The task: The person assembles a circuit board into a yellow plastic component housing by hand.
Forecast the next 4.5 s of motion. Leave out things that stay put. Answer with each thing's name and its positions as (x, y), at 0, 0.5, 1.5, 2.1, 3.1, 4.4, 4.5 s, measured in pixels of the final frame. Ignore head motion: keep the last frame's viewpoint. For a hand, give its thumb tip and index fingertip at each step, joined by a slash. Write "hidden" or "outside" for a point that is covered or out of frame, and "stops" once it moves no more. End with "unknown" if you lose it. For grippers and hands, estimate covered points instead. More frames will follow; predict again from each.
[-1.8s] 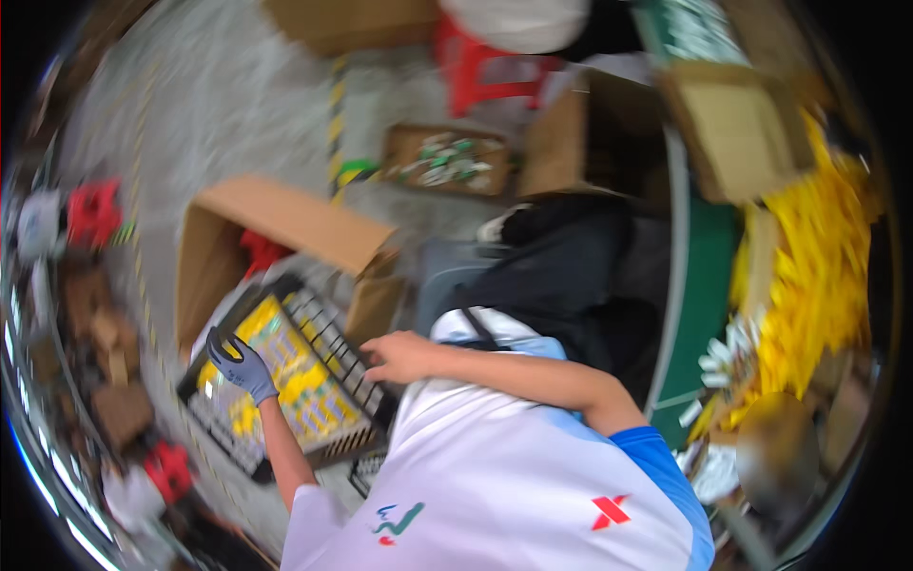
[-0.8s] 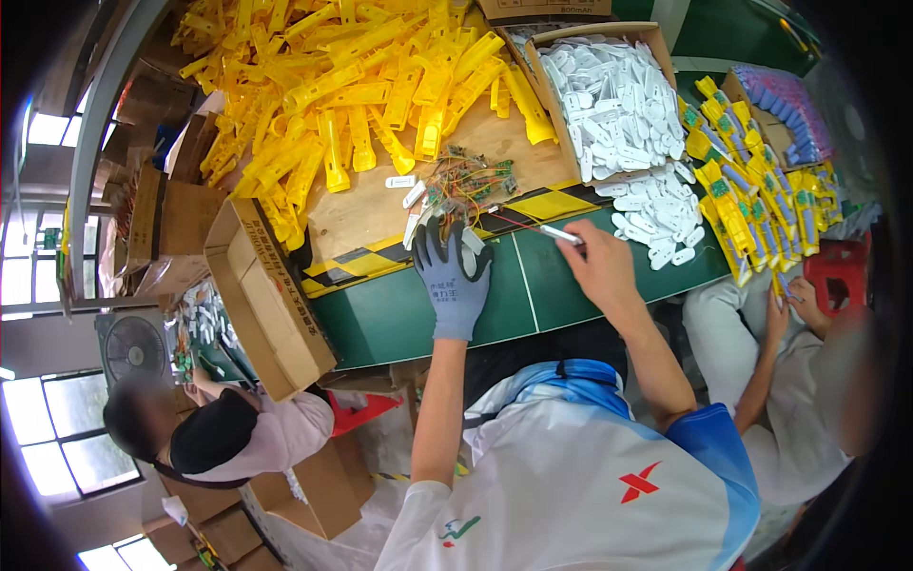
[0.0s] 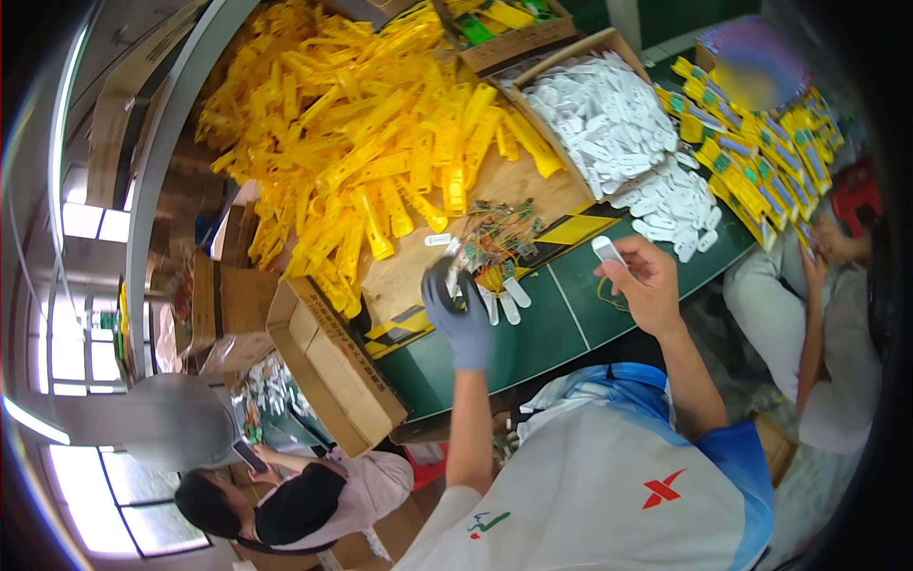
yellow plastic housing: hidden (426, 143) (438, 283) (478, 290) (473, 323) (507, 376) (510, 378)
wired circuit board with white module: (611, 263) (599, 321) (578, 266) (617, 279) (593, 296) (512, 419) (515, 422)
left hand: (463, 275)/(448, 263) (446, 155)/(421, 155) (489, 268)/(483, 249) (503, 297)/(525, 269) (512, 309)/(489, 297) (522, 386)/(496, 366) (523, 389)/(498, 368)
right hand: (604, 271)/(603, 262) (586, 320)/(581, 297) (555, 274)/(552, 255) (548, 301)/(547, 263) (556, 308)/(568, 307) (529, 383)/(531, 378) (533, 384)/(532, 377)

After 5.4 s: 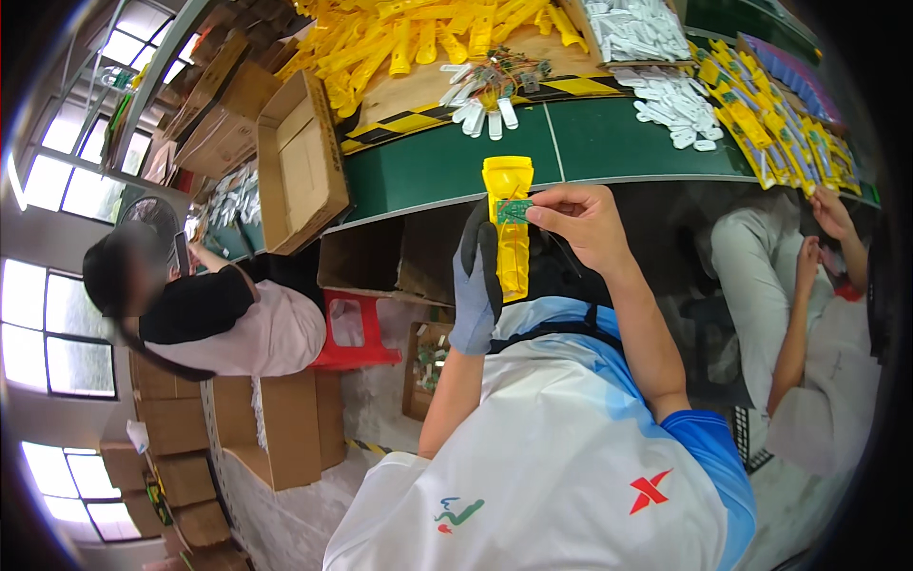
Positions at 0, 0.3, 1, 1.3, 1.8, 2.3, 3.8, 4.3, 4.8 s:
yellow plastic housing: (511, 228) (529, 215) (550, 172) (547, 169) (556, 172) (539, 169) (545, 153) stops
wired circuit board with white module: (514, 211) (535, 199) (551, 159) (550, 161) (556, 162) (539, 163) (543, 141) (545, 144) (546, 152)
left hand: (489, 224)/(498, 201) (516, 210)/(520, 194) (540, 160)/(545, 162) (537, 157)/(546, 160) (546, 165)/(555, 165) (542, 163)/(545, 162) (541, 145)/(543, 134) (545, 150)/(545, 136) (543, 158)/(541, 145)
right hand: (533, 217)/(529, 205) (553, 204)/(549, 193) (567, 164)/(573, 171) (563, 169)/(569, 173) (567, 165)/(571, 171) (683, 136)/(687, 141) (562, 142)/(558, 128) (557, 159)/(562, 138) (559, 159)/(560, 148)

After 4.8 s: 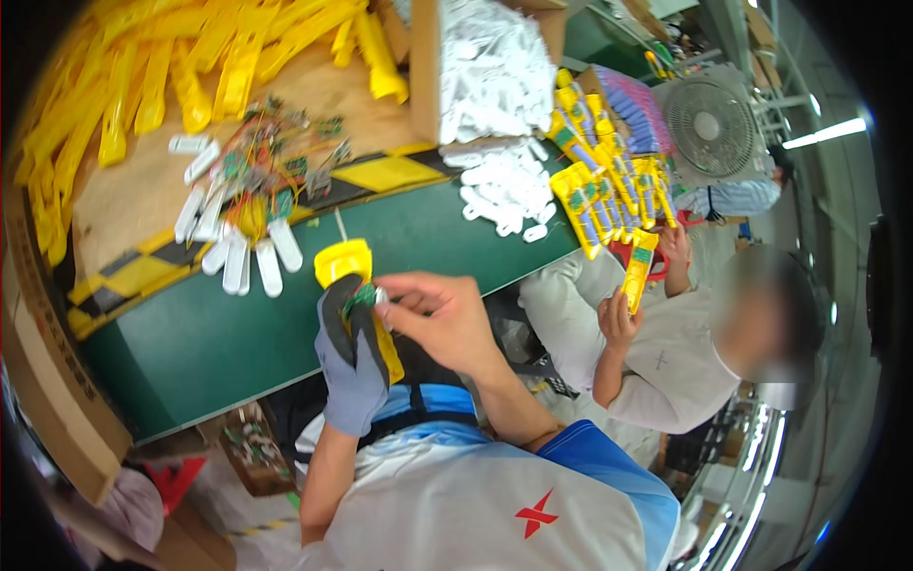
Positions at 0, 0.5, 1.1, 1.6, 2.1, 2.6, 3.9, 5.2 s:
yellow plastic housing: (365, 310) (367, 305) (377, 302) (384, 297) (381, 286) (389, 297) (461, 258) (605, 195)
wired circuit board with white module: (362, 298) (362, 292) (368, 288) (380, 284) (382, 282) (396, 285) (462, 247) (606, 182)
small white plastic cover: (381, 297) (402, 295) (383, 285) (389, 285) (386, 284) hidden hidden hidden
left hand: (362, 313)/(351, 284) (361, 312)/(353, 279) (366, 308)/(359, 277) (375, 308)/(366, 279) (375, 310)/(369, 278) (398, 303)/(384, 273) (472, 277)/(452, 211) (500, 214)/(524, 188)
right hand: (383, 309)/(379, 284) (398, 287)/(394, 271) (385, 300)/(379, 268) (393, 305)/(385, 270) (389, 306)/(381, 274) (423, 324)/(414, 280) (478, 310)/(496, 241) (512, 215)/(545, 193)

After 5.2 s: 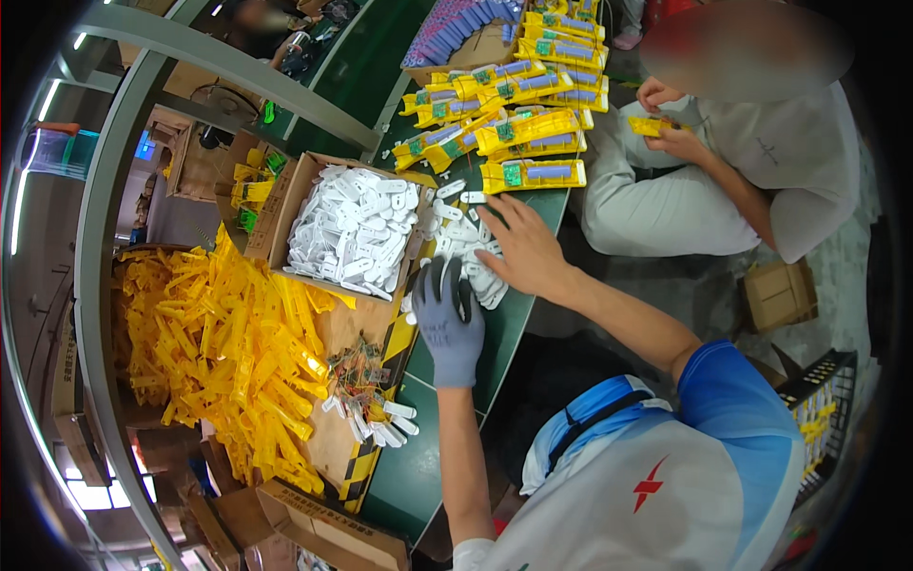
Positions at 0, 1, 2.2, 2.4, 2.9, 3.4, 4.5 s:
pile of white plastic covers: (465, 254) (460, 278) (462, 287) (462, 287) (452, 285) (450, 282) (438, 282)
cardboard box of white covers: (351, 227) (351, 227) (340, 247) (320, 261) (330, 238) (342, 239) (340, 234)
left hand: (466, 281)/(454, 253) (458, 230)/(437, 214) (302, 292)/(311, 283) (288, 305)/(298, 288) (296, 275)/(305, 265) (316, 271)/(302, 290) (262, 252)/(241, 252)
right hand: (485, 258)/(482, 215) (485, 249)/(476, 212) (411, 255)/(408, 227) (404, 273)/(398, 245) (432, 286)/(412, 262) (457, 256)/(444, 223) (453, 188)/(447, 168)

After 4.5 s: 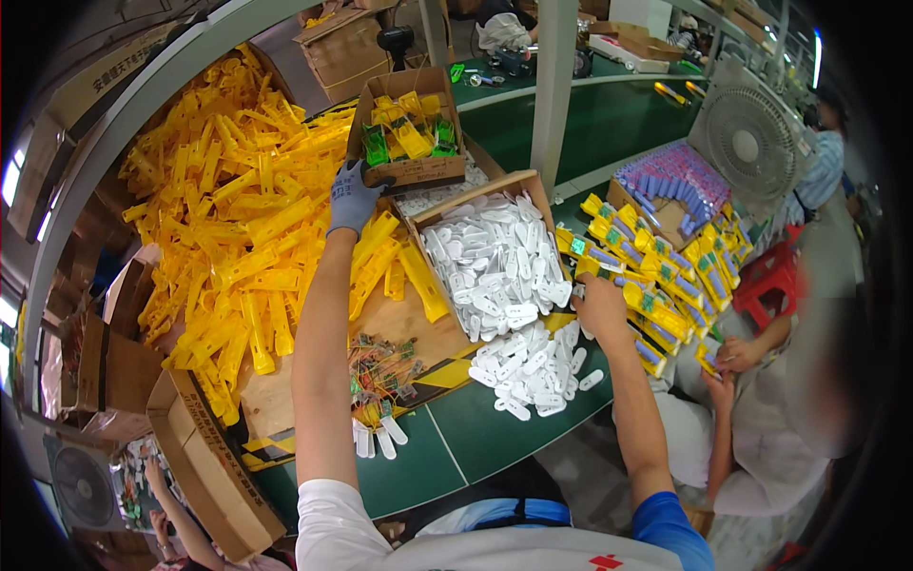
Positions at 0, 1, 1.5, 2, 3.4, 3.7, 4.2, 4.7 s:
small box of yellow and green parts: (408, 131) (391, 139) stops
wired circuit board with white module: hidden hidden hidden hidden (294, 332) (251, 347) (251, 357) (324, 384)
left hand: (387, 182)/(368, 161) (395, 312)/(377, 280) (531, 401)/(509, 356) (502, 424)/(482, 394) (320, 321)/(315, 299) (282, 316)/(284, 298) (281, 326)/(283, 297) (321, 373)/(322, 352)
right hand: (578, 300)/(586, 281) (582, 342)/(589, 319) (561, 357)/(579, 329) (566, 349)/(583, 323) (566, 340)/(585, 320) (571, 332)/(587, 318) (603, 317)/(605, 307) (476, 372)/(476, 347)

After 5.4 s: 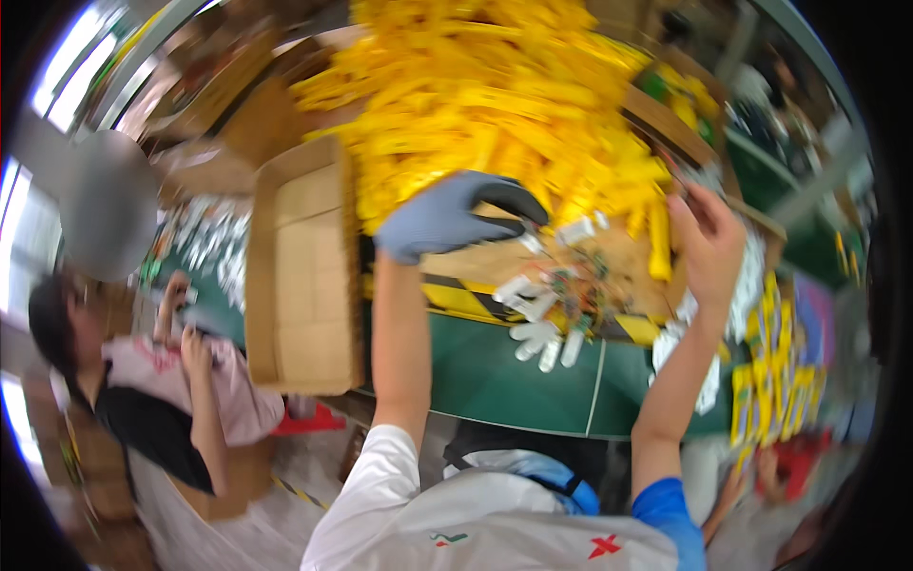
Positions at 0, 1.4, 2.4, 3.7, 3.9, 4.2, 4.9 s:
wired circuit board with white module: (549, 236) (518, 185) (347, 321) stops
wired circuit board with white module: hidden hidden (608, 218) (631, 203) (627, 202) (593, 223) (519, 348)
left hand: (522, 232)/(540, 213) (497, 145)/(485, 109) (542, 247)/(566, 221) (579, 234)/(578, 218) (575, 229)/(580, 205) (582, 214)/(590, 190) (571, 192)/(575, 171)
right hand: (674, 204)/(681, 187) (549, 285)/(548, 248) (705, 219)/(691, 201) (718, 194)/(706, 178) (699, 185)/(700, 169) (666, 194)/(682, 165) (586, 315)/(582, 301)

